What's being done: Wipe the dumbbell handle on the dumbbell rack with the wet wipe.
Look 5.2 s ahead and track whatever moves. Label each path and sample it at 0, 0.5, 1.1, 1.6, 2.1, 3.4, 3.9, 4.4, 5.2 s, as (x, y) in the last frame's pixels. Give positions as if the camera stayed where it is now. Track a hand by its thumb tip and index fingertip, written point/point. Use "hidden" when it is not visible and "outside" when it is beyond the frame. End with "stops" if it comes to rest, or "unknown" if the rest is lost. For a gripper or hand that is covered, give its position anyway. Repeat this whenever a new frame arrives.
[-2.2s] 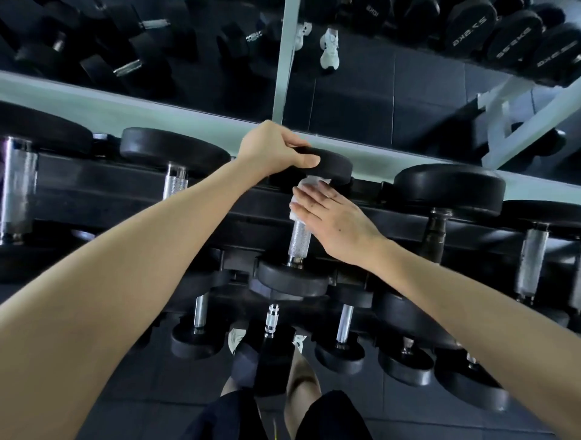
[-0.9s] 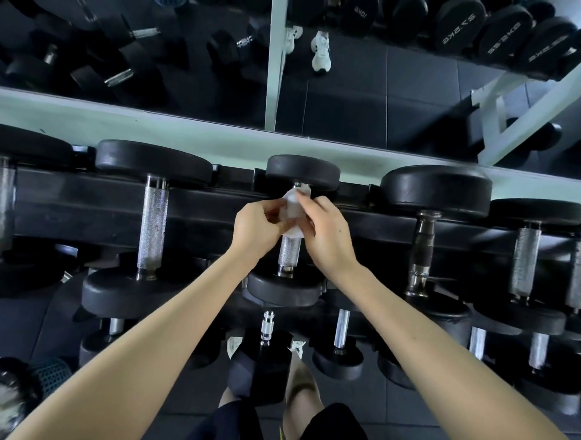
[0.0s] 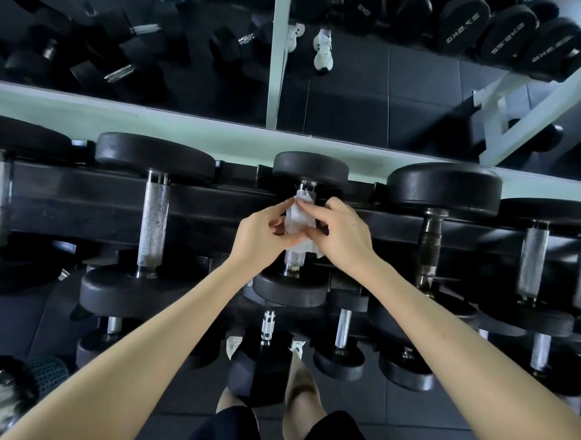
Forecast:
white wet wipe: (300, 223) (299, 231) (297, 242) (300, 237) (302, 238) (299, 241) (299, 250) (310, 255) (328, 201)
left hand: (306, 231)/(294, 194) (308, 234)/(294, 200) (305, 231)/(304, 227) (302, 219)/(305, 220) (307, 229)/(303, 223) (309, 243)/(302, 232) (309, 253)/(307, 251) (321, 258)/(309, 259) (340, 157)/(301, 175)
right hand: (301, 222)/(294, 195) (347, 231)/(337, 223) (293, 241)/(306, 240) (308, 227)/(308, 230) (309, 230)/(311, 234) (311, 235)/(312, 240) (310, 240)/(313, 247) (304, 265)/(315, 225) (340, 199)/(331, 212)

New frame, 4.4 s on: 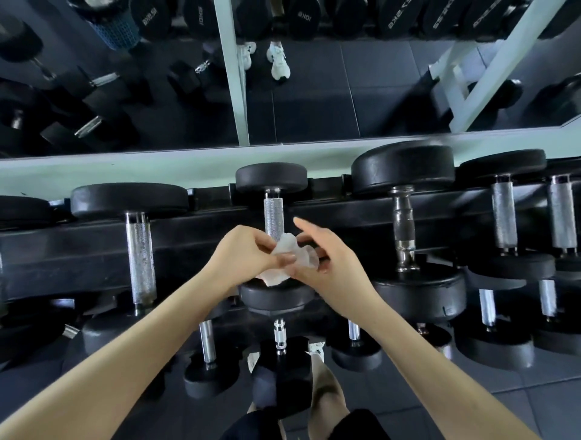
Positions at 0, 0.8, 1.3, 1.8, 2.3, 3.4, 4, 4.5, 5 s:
white wet wipe: (289, 257) (298, 202) (287, 248) (372, 257) (445, 231) (405, 210) (404, 216) (410, 216) (412, 224)
left hand: (300, 257)/(289, 260) (297, 160)/(268, 184) (283, 161)/(254, 181) (288, 158)/(243, 157) (432, 230)/(434, 222) (398, 207)/(393, 204) (404, 224)/(394, 225) (406, 223)/(403, 217) (412, 218)/(414, 215)
right hand: (284, 267)/(287, 227) (310, 198)/(304, 212) (288, 257)/(311, 264) (377, 260)/(367, 250) (448, 222)/(446, 219) (400, 202)/(402, 219) (399, 220)/(407, 231) (405, 216)/(430, 239) (404, 225)/(418, 243)

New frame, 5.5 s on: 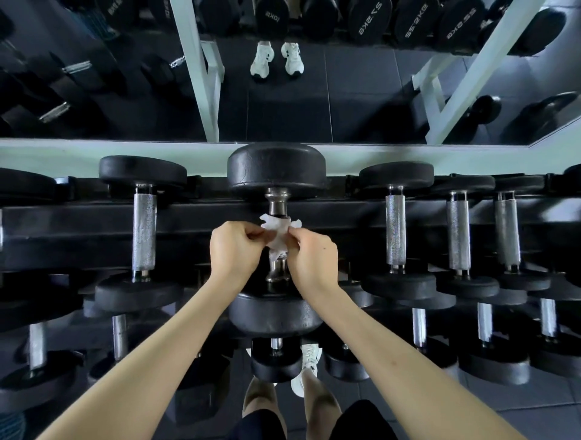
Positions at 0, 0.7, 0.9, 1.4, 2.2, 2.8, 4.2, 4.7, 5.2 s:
white wet wipe: (279, 234) (277, 235) (275, 232) (278, 233) (277, 234) (278, 259) (275, 216) (275, 222) (275, 228)
left hand: (271, 228)/(270, 231) (271, 229)/(276, 215) (277, 241)/(273, 216) (275, 230)/(269, 223) (278, 235)/(269, 228) (281, 266)/(272, 258) (276, 202)/(276, 201) (278, 214)/(280, 214) (280, 224)/(279, 221)
right hand: (298, 238)/(286, 242) (283, 223)/(274, 235) (281, 216)/(272, 225) (280, 222)/(293, 252) (271, 226)/(280, 241) (272, 261)/(285, 268) (283, 198)/(285, 201) (281, 215)/(279, 224) (277, 224)/(280, 236)

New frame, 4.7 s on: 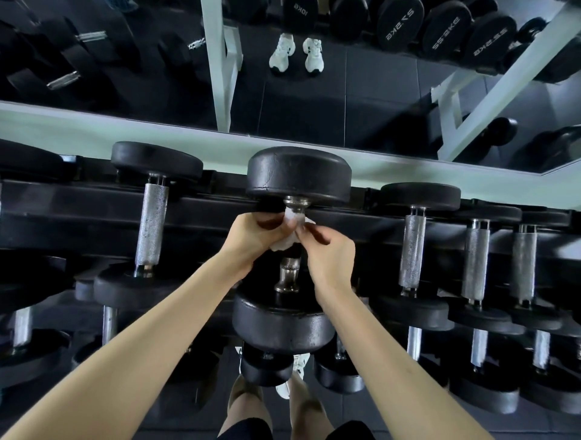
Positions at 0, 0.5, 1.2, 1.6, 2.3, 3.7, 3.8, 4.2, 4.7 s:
white wet wipe: (290, 230) (290, 236) (289, 255) (291, 242) (369, 276) (420, 241) (418, 238) (413, 233) (412, 234)
left hand: (296, 222)/(297, 222) (296, 233)/(296, 230) (299, 255)/(293, 247) (296, 228)/(295, 224) (369, 270)/(376, 246) (413, 249)/(410, 238) (410, 247)/(405, 239) (399, 226)/(407, 222) (392, 241)/(390, 220)
right hand: (298, 223)/(295, 232) (293, 233)/(294, 244) (299, 248)/(299, 248) (302, 226)/(300, 228) (386, 263)/(381, 248) (421, 249)/(418, 235) (418, 247)/(422, 231) (424, 225)/(415, 221) (419, 239)/(417, 222)

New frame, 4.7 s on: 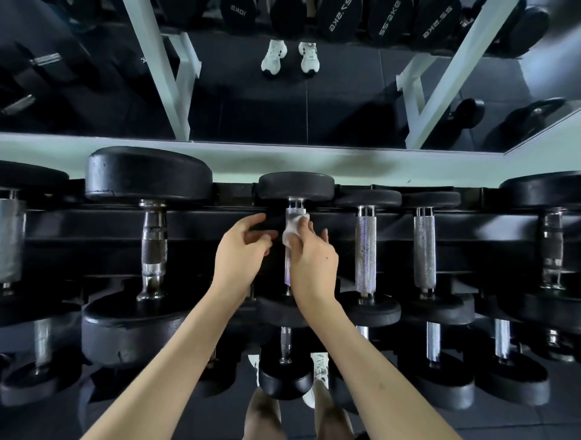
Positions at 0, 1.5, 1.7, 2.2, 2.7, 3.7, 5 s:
white wet wipe: (294, 228) (297, 258) (302, 270) (301, 261) (317, 269) (288, 242) (293, 223)
left hand: (266, 237)/(266, 215) (295, 271)/(286, 235) (293, 272)/(286, 232) (263, 271)/(283, 232) (238, 256)/(257, 225) (293, 242)/(281, 229) (296, 219)/(287, 210)
right hand: (296, 232)/(303, 215) (296, 251)/(294, 246) (298, 263)/(292, 263) (296, 262)/(293, 263) (312, 268)/(311, 281) (291, 242)/(291, 240) (302, 225)/(295, 229)

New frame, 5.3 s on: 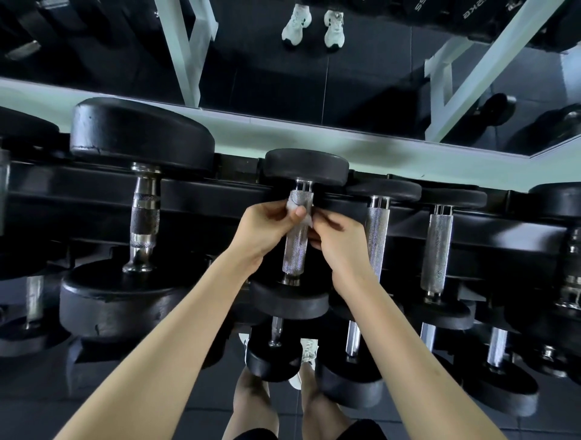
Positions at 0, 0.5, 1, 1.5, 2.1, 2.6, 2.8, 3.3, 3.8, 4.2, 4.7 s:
white wet wipe: (300, 212) (298, 190) (296, 233) (290, 251) (289, 263) (290, 244) (292, 231) (292, 249) (350, 255) (385, 249) (368, 249)
left hand: (306, 209)/(306, 207) (306, 184)/(308, 189) (306, 238)/(305, 242) (268, 277)/(300, 245) (250, 272)/(284, 256) (249, 269)/(286, 232) (254, 257)/(293, 218) (250, 263)/(291, 239) (299, 264)/(330, 235) (364, 242)/(371, 228) (361, 235)/(357, 230)
right hand: (312, 213)/(299, 219) (329, 236)/(320, 229) (327, 233)/(318, 225) (291, 240)/(301, 252) (291, 260)/(305, 267) (289, 244)/(302, 254) (290, 229)/(302, 240) (293, 248)/(306, 257) (365, 251)/(375, 264) (397, 230)/(409, 244) (388, 231)/(378, 235)

